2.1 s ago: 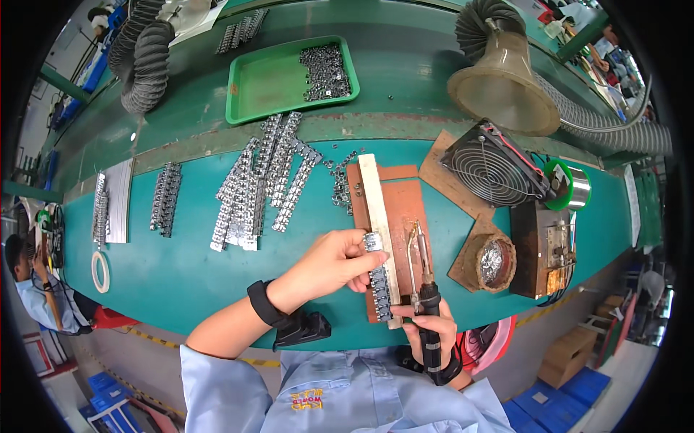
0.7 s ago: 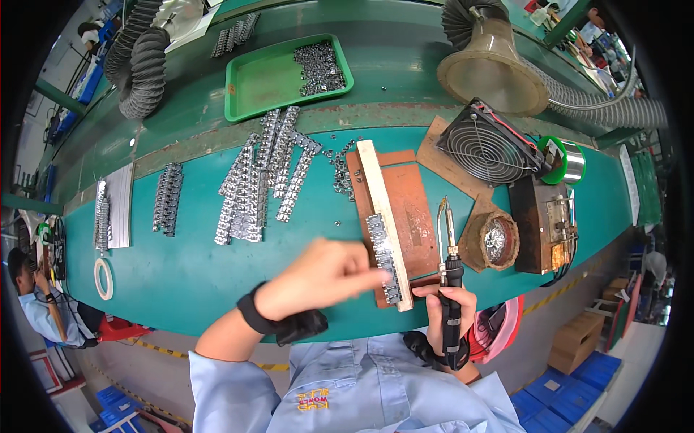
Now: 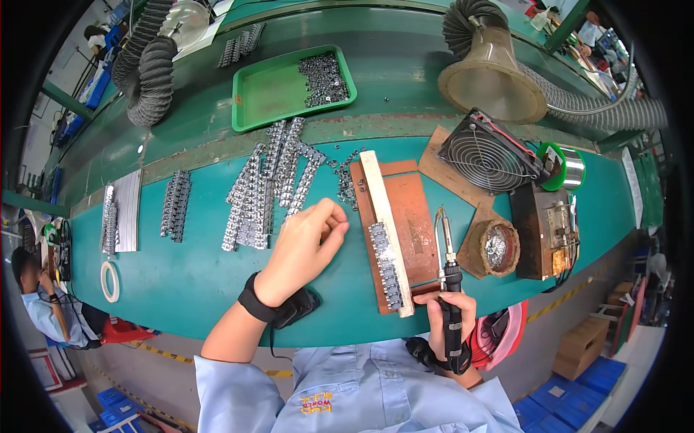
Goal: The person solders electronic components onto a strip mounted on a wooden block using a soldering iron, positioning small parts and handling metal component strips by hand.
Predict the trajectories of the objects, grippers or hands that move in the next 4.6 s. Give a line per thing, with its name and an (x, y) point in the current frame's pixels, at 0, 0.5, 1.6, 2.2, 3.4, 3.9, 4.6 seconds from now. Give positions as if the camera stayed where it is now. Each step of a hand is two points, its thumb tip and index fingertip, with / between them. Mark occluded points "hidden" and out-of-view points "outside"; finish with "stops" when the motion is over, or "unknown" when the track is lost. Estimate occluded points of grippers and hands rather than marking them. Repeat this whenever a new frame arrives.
black-handled soldering iron: (452, 277) (452, 277) (431, 277) (428, 282) (425, 279) (427, 281) (447, 273)
left hand: (345, 233)/(343, 224) (356, 233)/(360, 231) (365, 234)/(365, 231) (363, 235)/(368, 243) unknown
right hand: (433, 303)/(444, 296) (432, 302)/(442, 295) (428, 316)/(445, 280) (429, 318)/(440, 281) (429, 318)/(438, 281) (433, 320)/(441, 283) (453, 314)/(463, 274)

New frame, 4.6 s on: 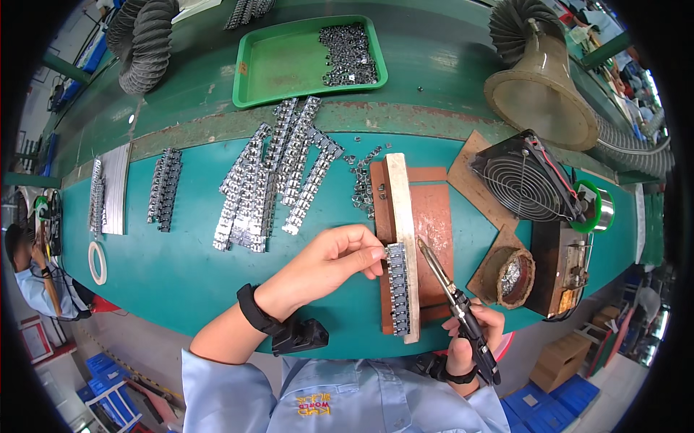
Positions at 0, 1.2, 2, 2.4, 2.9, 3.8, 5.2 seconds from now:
black-handled soldering iron: (460, 302) (461, 302) (460, 304) (459, 304) (443, 319) (440, 317) (464, 304)
silvery circuit board strip: (310, 189) (319, 186) (313, 213) stops
left hand: (381, 251)/(383, 261) (343, 218)/(341, 214) (375, 261)/(375, 246) (375, 260)/(376, 242) (377, 259)/(379, 239) (381, 258)/(379, 242) (348, 221)/(349, 211)
right hand: (460, 350)/(475, 303) (454, 341)/(474, 305) (448, 340)/(471, 307) (448, 341)/(470, 308) (441, 352)/(457, 320) (440, 350)/(454, 319) (460, 342)/(477, 306)

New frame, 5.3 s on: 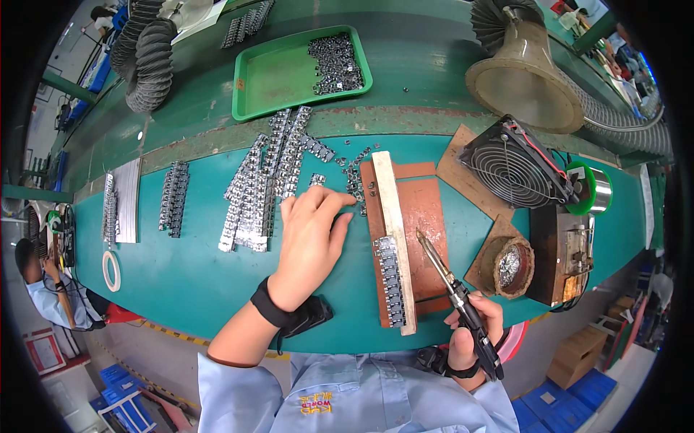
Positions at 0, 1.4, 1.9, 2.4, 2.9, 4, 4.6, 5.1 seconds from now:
black-handled soldering iron: (460, 294) (457, 294) (448, 307) (438, 315) (441, 314) (442, 316) (443, 316) (459, 302)
left hand: (344, 218)/(344, 208) (371, 264)/(371, 251) stops
right hand: (456, 333)/(473, 297) (453, 336)/(467, 294) (449, 345)/(461, 308) (440, 349)/(452, 316) (443, 348)/(453, 314) (445, 346)/(455, 314) (447, 347)/(457, 314) (457, 344)/(474, 306)

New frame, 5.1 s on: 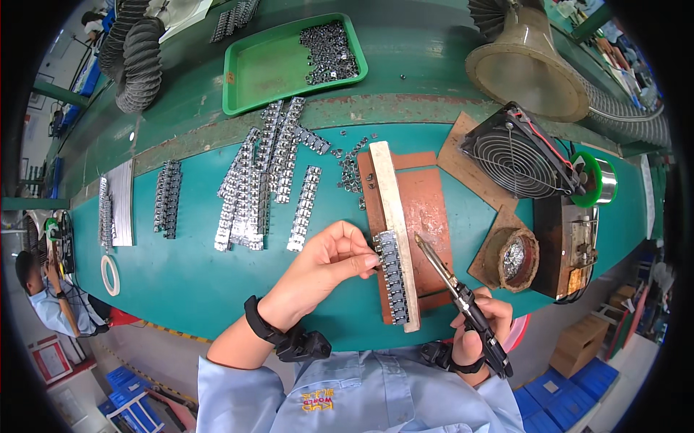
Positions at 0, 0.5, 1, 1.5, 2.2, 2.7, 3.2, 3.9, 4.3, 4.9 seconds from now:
black-handled soldering iron: (463, 297) (466, 292) (465, 293) (462, 293) (455, 317) (439, 320) (439, 320) (474, 318) (510, 320) (450, 320)
left hand: (371, 258)/(366, 247) (355, 209)/(351, 203) (362, 265)/(359, 253) (370, 272)/(366, 253) (371, 270)/(367, 258) (374, 271)/(368, 258) (375, 270)/(367, 259) (373, 271)/(367, 260) (376, 267)/(371, 257) (377, 264)/(376, 262)
right hand: (462, 341)/(479, 300) (463, 337)/(481, 296) (462, 334)/(479, 295) (462, 334)/(479, 296) (453, 349)/(466, 322) (445, 349)/(455, 325) (445, 349)/(453, 325) (466, 354)/(485, 321) (492, 348)/(517, 328) (447, 353)/(469, 324)

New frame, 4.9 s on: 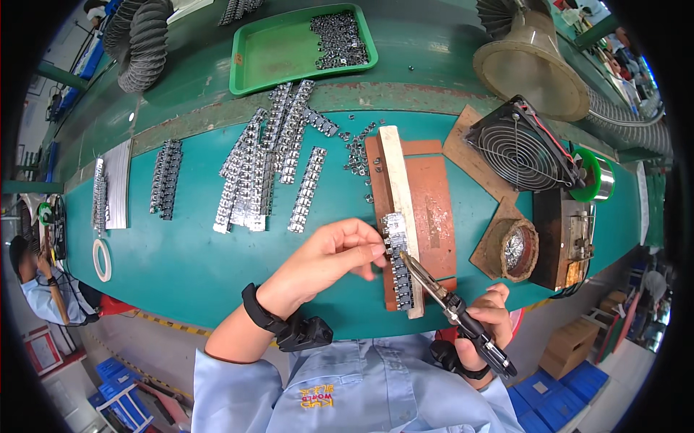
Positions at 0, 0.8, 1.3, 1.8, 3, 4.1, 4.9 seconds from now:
black-handled soldering iron: (453, 307) (446, 304) (464, 300) (470, 282) (469, 280) (446, 313) (449, 313)
right hand: (451, 340)/(472, 311) (443, 337)/(465, 310) (455, 336)/(475, 301) (468, 328)/(484, 287) (463, 319)/(482, 288) (446, 344)/(464, 317) (452, 343)/(468, 316)

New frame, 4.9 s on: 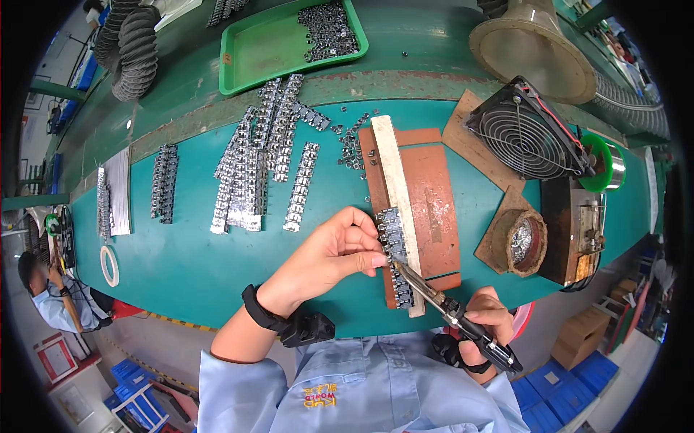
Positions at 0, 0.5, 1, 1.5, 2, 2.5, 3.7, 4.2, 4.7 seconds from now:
black-handled soldering iron: (452, 311) (444, 313) (474, 285) (475, 284) (475, 284) (474, 280) (473, 280) (471, 298) (448, 321)
left hand: (382, 259)/(375, 236) (381, 257)/(374, 239) (380, 258)/(373, 240) (346, 207)/(340, 201) (349, 210)/(346, 203) (355, 246)/(363, 239) (379, 270)/(370, 253) stops
right hand: (454, 342)/(472, 314) (446, 348)/(466, 319) (472, 328)/(487, 291) (474, 330)/(488, 292) (474, 328)/(488, 291) (470, 319)/(486, 290) (472, 326)/(485, 289) (466, 334)/(486, 302) (451, 354)/(466, 327)

